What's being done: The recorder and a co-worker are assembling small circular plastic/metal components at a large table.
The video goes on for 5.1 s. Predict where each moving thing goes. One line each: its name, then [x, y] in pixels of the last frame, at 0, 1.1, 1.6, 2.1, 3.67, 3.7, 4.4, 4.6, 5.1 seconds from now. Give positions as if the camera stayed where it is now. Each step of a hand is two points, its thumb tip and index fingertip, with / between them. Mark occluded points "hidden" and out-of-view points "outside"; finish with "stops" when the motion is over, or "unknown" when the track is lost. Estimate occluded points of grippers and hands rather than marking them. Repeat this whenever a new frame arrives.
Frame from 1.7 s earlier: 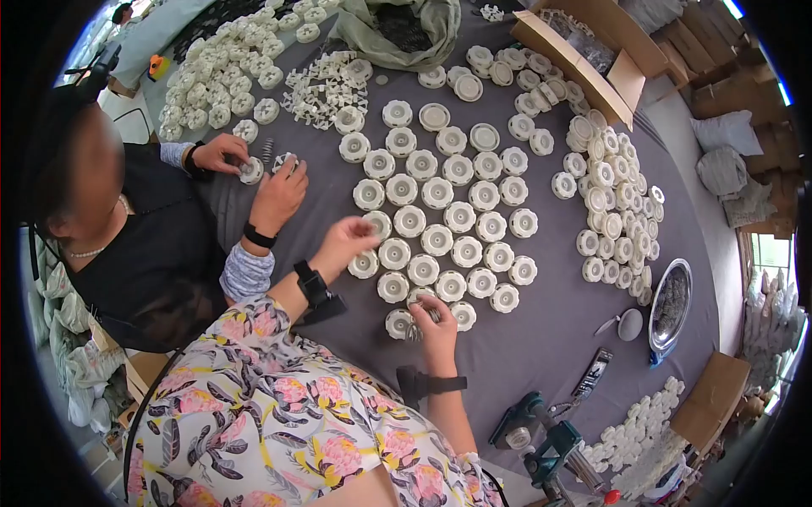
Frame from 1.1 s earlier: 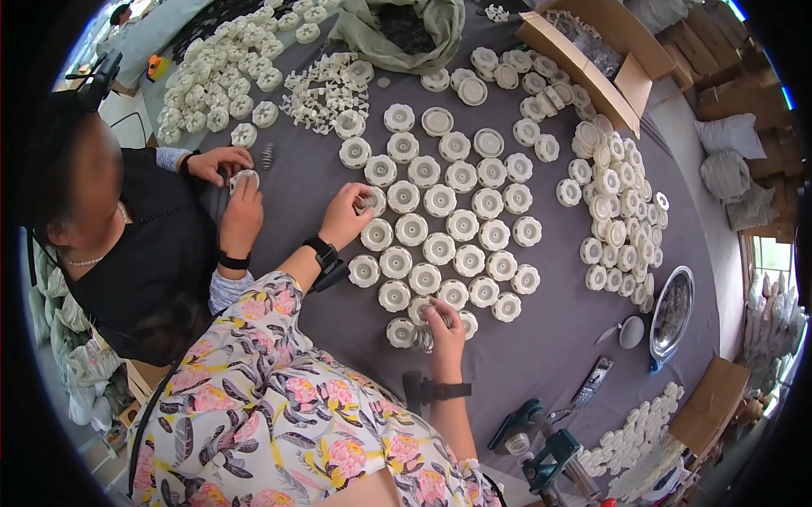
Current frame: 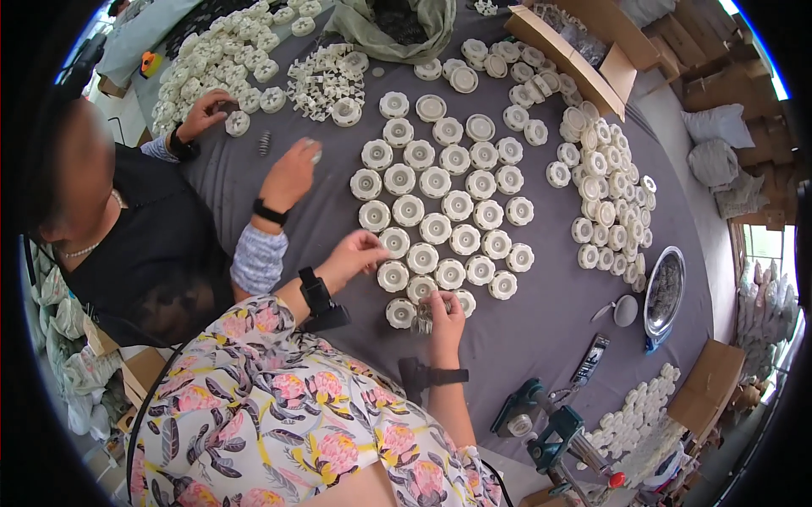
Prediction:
bunch of metal springs: [422, 318] [404, 322] [398, 330] [402, 338] [399, 345] stops
left hand: [387, 257]/[382, 254] [401, 300]/[407, 291] [389, 311]/[393, 304] [371, 294]/[372, 301] [388, 317]/[395, 310] [387, 319]/[394, 311] [384, 313]/[386, 312] [387, 317]/[390, 320] [387, 322]/[387, 310]
right hand: [435, 293]/[431, 295] [415, 299]/[406, 290] [407, 308]/[397, 302] [415, 313]/[409, 303] [403, 323]/[397, 316] [402, 323]/[395, 317] [397, 325]/[393, 320] [399, 329]/[401, 322] [396, 325]/[396, 314]

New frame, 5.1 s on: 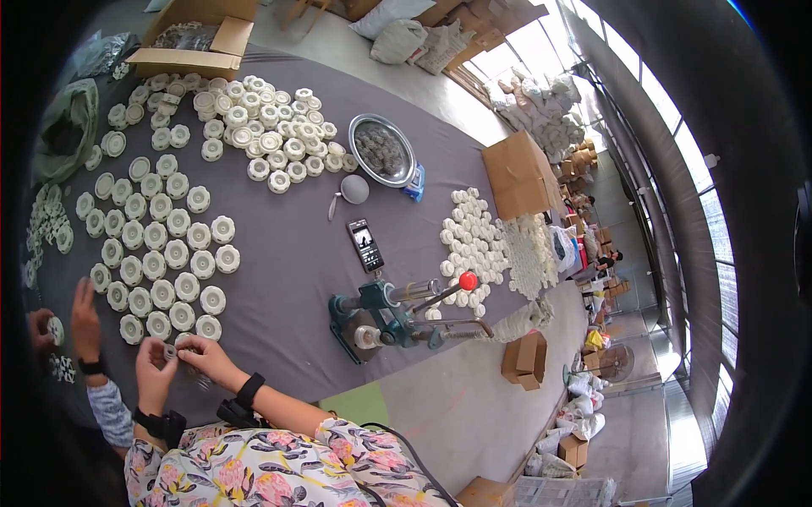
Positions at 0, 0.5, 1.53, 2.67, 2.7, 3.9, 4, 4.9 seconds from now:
bunch of metal springs: [194, 371] [195, 380] [187, 372] [200, 373] [200, 372] [229, 378] [227, 380] [215, 378]
left hand: [174, 359]/[165, 350] [169, 366]/[172, 361] [169, 374]/[166, 362] [179, 356]/[173, 339] [179, 354]/[174, 339] [189, 363]/[188, 349] [189, 365]/[189, 351] [195, 369]/[192, 356]
right hand: [181, 355]/[177, 349] [180, 361]/[177, 358] [176, 349]/[174, 347] [190, 345]/[188, 343] [190, 344]/[189, 343] [212, 357]/[205, 353] [209, 359]/[203, 358] [202, 368]/[199, 362]

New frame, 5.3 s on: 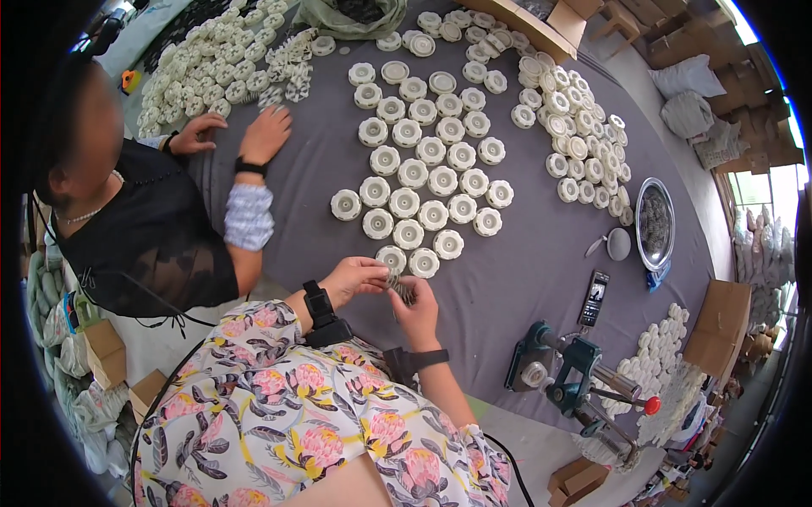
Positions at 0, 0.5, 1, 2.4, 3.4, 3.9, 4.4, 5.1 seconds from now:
bunch of metal springs: [402, 293] [409, 298] [416, 299] [431, 317] [452, 314] [438, 314] [422, 295] [426, 300]
left hand: [385, 268]/[388, 270] [387, 268]/[392, 254] [385, 270]/[388, 257] [430, 302]/[438, 287] [447, 247]/[451, 231] [437, 296]/[443, 286] [410, 255]/[398, 273] [411, 262]/[404, 284]
right hand: [393, 291]/[403, 284] [403, 299]/[412, 291] [406, 298]/[417, 292] [445, 295]/[437, 283] [460, 302]/[462, 294] [448, 291]/[441, 288] [413, 290]/[421, 281] [441, 278]/[438, 268]

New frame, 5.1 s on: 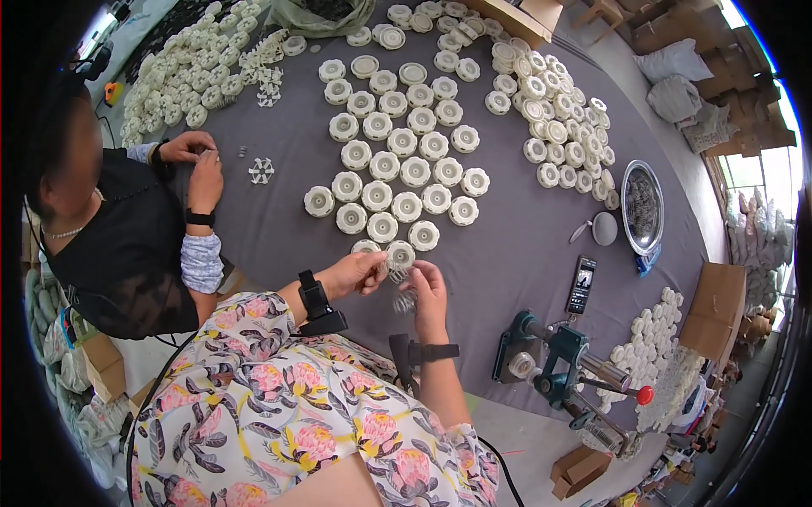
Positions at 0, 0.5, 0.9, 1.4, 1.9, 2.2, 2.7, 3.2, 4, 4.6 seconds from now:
bunch of metal springs: [402, 293] [404, 281] [410, 285] [441, 287] [408, 298] [404, 298] [416, 295] [404, 287] [418, 299] [444, 288]
metal coil spring: hidden hidden hidden [395, 259] [402, 249] [389, 226] [374, 195] hidden hidden hidden
left hand: [385, 255]/[378, 277] [389, 261]/[382, 280] [387, 261]/[391, 275] [402, 257]/[390, 279] [405, 265]/[407, 247] [391, 243]/[398, 229] [380, 205]/[372, 194] [395, 302]/[395, 294] [413, 286]/[407, 278] [403, 241]/[401, 242]
right hand: [417, 270]/[414, 260] [401, 281]/[406, 267] [405, 282]/[407, 270] [437, 279]/[446, 269] [417, 272]/[415, 269] [417, 270]/[412, 266] [431, 279]/[421, 277] [419, 273]/[409, 274] [428, 284]/[418, 274] [436, 293]/[453, 283]

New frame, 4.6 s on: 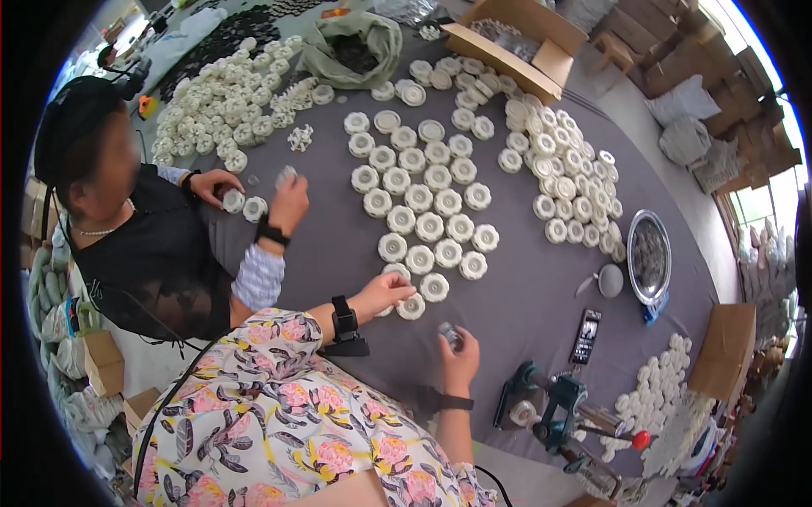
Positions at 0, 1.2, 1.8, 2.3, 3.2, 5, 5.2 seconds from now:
bunch of metal springs: [449, 335] hidden hidden [472, 351] stops
bunch of metal springs: hidden hidden [336, 59] [451, 294] [433, 331] [433, 336] [428, 327]
left hand: [412, 288]/[410, 289] [366, 74]/[363, 68] [345, 60]/[336, 56] [440, 300]/[452, 283] [414, 267]/[415, 256] [427, 320]/[422, 324] [422, 328]/[428, 321]
right hand: [441, 338]/[458, 330] [472, 335]/[482, 328] [466, 323]/[475, 314] [464, 293]/[443, 280] [445, 323]/[437, 312] [435, 336]/[442, 326] [434, 326]/[429, 321]

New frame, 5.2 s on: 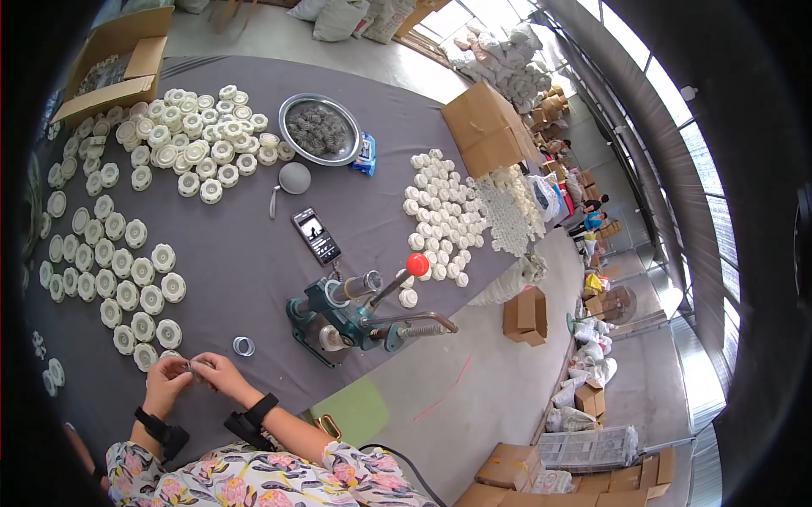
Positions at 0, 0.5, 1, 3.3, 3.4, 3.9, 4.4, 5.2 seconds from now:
bunch of metal springs: [193, 369] [173, 379] [176, 364] [189, 343] [187, 344] [189, 360] [179, 342] [192, 356]
left hand: [188, 375]/[186, 365] [159, 361]/[168, 382] [162, 351]/[172, 367] [113, 287]/[105, 278] [148, 314]/[143, 297] [120, 323]/[115, 313] [163, 340]/[160, 324] [141, 317]/[132, 307]
right hand: [195, 363]/[192, 362] [180, 386]/[174, 368] [177, 358]/[172, 353] [186, 338]/[186, 333] [182, 329]/[181, 331] [184, 344]/[180, 345] [183, 336]/[178, 333] [184, 342]/[181, 342]

